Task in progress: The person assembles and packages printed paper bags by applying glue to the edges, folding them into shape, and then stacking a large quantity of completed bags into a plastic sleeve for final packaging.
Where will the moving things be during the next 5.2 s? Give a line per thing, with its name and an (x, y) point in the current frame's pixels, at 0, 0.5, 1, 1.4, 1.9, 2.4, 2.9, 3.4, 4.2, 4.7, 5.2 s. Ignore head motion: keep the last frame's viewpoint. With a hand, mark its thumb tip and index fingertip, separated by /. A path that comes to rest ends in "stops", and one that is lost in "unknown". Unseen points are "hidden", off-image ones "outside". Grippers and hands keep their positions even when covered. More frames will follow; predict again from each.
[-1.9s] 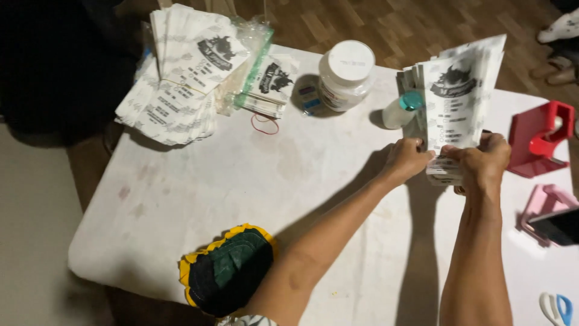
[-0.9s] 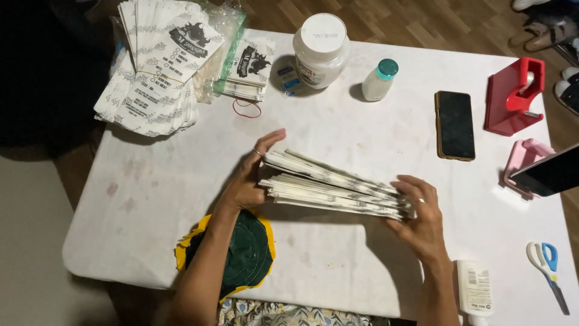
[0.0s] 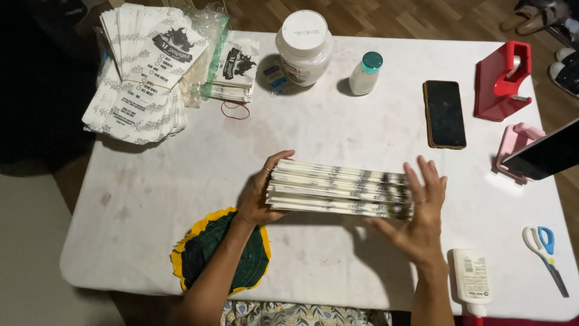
left hand: (298, 210)/(292, 156) (308, 210)/(286, 145) (295, 215)/(287, 144) (287, 209)/(284, 142) (294, 204)/(285, 143) (292, 199)/(284, 144) (290, 187)/(285, 144) (285, 185)/(286, 145) (278, 171)/(289, 141) (297, 202)/(286, 149) (310, 210)/(299, 151)
right hand: (367, 219)/(406, 163) (315, 228)/(348, 162) (459, 221)/(456, 173) (453, 227)/(427, 171) (431, 198)/(442, 166) (423, 211)/(424, 203) (418, 210)/(413, 209) (402, 203)/(399, 198) (403, 210)/(400, 194) (410, 203)/(412, 188) (483, 219)/(449, 171)

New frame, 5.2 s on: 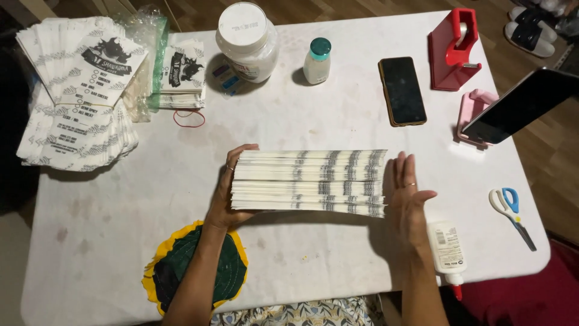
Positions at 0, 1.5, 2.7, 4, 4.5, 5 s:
single printed paper bag: hidden (316, 200) (339, 227) hidden hidden (339, 204)
left hand: (274, 210)/(254, 151) (275, 207)/(241, 147) (270, 203)/(247, 150) (277, 208)/(252, 160) (277, 208)/(250, 159) (271, 212)/(248, 158)
right hand: (437, 195)/(406, 149) (383, 206)/(388, 193) (393, 224)/(393, 218) (381, 228)/(413, 184) (393, 211)/(389, 204) (417, 204)/(415, 203)

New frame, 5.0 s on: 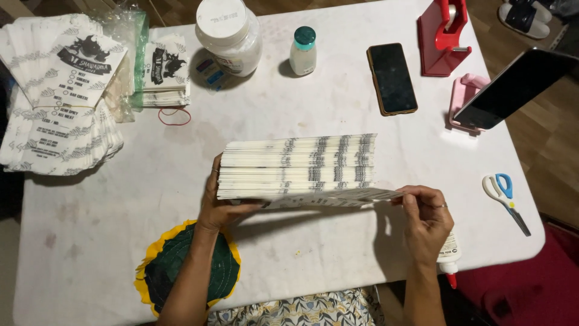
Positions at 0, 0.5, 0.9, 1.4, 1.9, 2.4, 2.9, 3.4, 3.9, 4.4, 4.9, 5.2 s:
single printed paper bag: (330, 197) (304, 192) (302, 200) hidden hidden hidden hidden hidden hidden hidden hidden hidden
left hand: (261, 207)/(235, 153) (235, 189)/(227, 147) (216, 213)/(229, 145) (257, 207)/(235, 156) (257, 206)/(236, 157) (257, 205)/(238, 153) (259, 203)/(236, 153) (259, 204)/(237, 152) (256, 204)/(236, 152) (258, 205)/(238, 154) stops
right hand: (408, 193)/(406, 192) (398, 212)/(399, 209) (385, 208)/(386, 202) (383, 188)/(383, 181) (389, 182)/(382, 171) (382, 193)/(386, 176) (383, 193)/(379, 192) (376, 197)/(376, 194) (376, 195)/(379, 190) (375, 192)/(379, 183) (374, 194)/(383, 176) (380, 188)/(386, 185)

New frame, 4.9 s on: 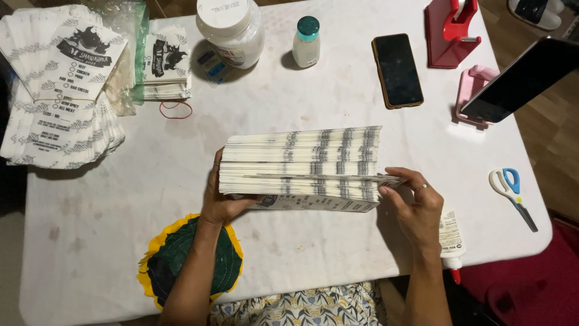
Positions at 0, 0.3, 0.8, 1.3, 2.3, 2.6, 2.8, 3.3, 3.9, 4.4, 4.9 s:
stack of printed paper bags: (299, 168) (300, 168) (299, 167) (300, 166) (302, 164) (302, 164) (303, 164) (301, 164) (300, 176) (314, 172) (340, 141)
left hand: (262, 195)/(238, 147) (264, 196)/(240, 148) (262, 197)/(238, 147) (264, 196)/(239, 145) (269, 196)/(239, 146) (269, 197)/(241, 150) (268, 200)/(245, 150) (264, 184)/(241, 144) (267, 202)/(253, 161) (305, 171)/(320, 163) (326, 184)/(290, 117)
right hand: (379, 189)/(388, 171) (385, 183)/(392, 180) (386, 194)/(404, 162) (364, 206)/(385, 165) (371, 206)/(384, 193) (359, 206)/(384, 170) (396, 166)/(413, 126) (365, 167)/(386, 105) (332, 178)/(344, 173) (360, 168)/(354, 162) (331, 191)/(341, 165)

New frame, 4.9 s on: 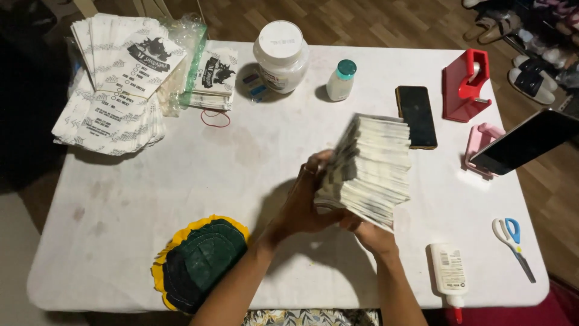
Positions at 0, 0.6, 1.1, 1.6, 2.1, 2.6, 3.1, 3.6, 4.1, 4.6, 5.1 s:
stack of printed paper bags: (364, 172) (365, 158) (365, 163) (359, 156) (361, 167) (348, 200) (345, 191) (344, 189) (341, 187) (339, 184) (423, 183)
left hand: (352, 208)/(329, 144) (353, 213)/(322, 137) (350, 211)/(333, 147) (351, 205)/(327, 143) (337, 190)/(335, 159) (337, 203)/(322, 196) (352, 211)/(345, 192) (352, 217)/(337, 184) (346, 210)/(333, 179) (332, 202)/(333, 178) (299, 174)/(300, 153)
right hand: (344, 219)/(356, 195) (343, 208)/(347, 202) (343, 214)/(341, 211) (333, 214)/(338, 217) (349, 202)/(356, 189) (350, 205)/(363, 187) (352, 199)/(357, 187) (349, 203)/(353, 188) (347, 199)/(351, 184) (342, 191)/(351, 176) (448, 203)/(451, 179)

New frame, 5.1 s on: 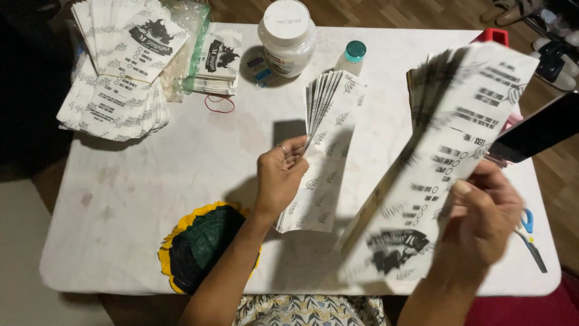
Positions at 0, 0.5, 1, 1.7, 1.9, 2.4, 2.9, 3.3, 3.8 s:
stack of printed paper bags: (434, 168) (342, 172) (374, 161) (356, 141) (360, 134) (352, 135) (330, 193) (331, 176) (333, 178)
left hand: (305, 159)/(306, 137) (341, 183)/(326, 155) (332, 183)/(332, 155) (345, 184)/(316, 116) (344, 178)/(313, 116) (334, 173)/(320, 139) (283, 154)/(260, 117) (269, 155)/(264, 146) outside
right hand: (460, 188)/(464, 163) (362, 176)/(366, 157) (355, 191)/(352, 180) (339, 183)/(338, 179) (345, 178)/(341, 179) (353, 173)/(346, 165) (355, 193)/(351, 188) (343, 165)/(339, 157) (343, 169)/(337, 159)

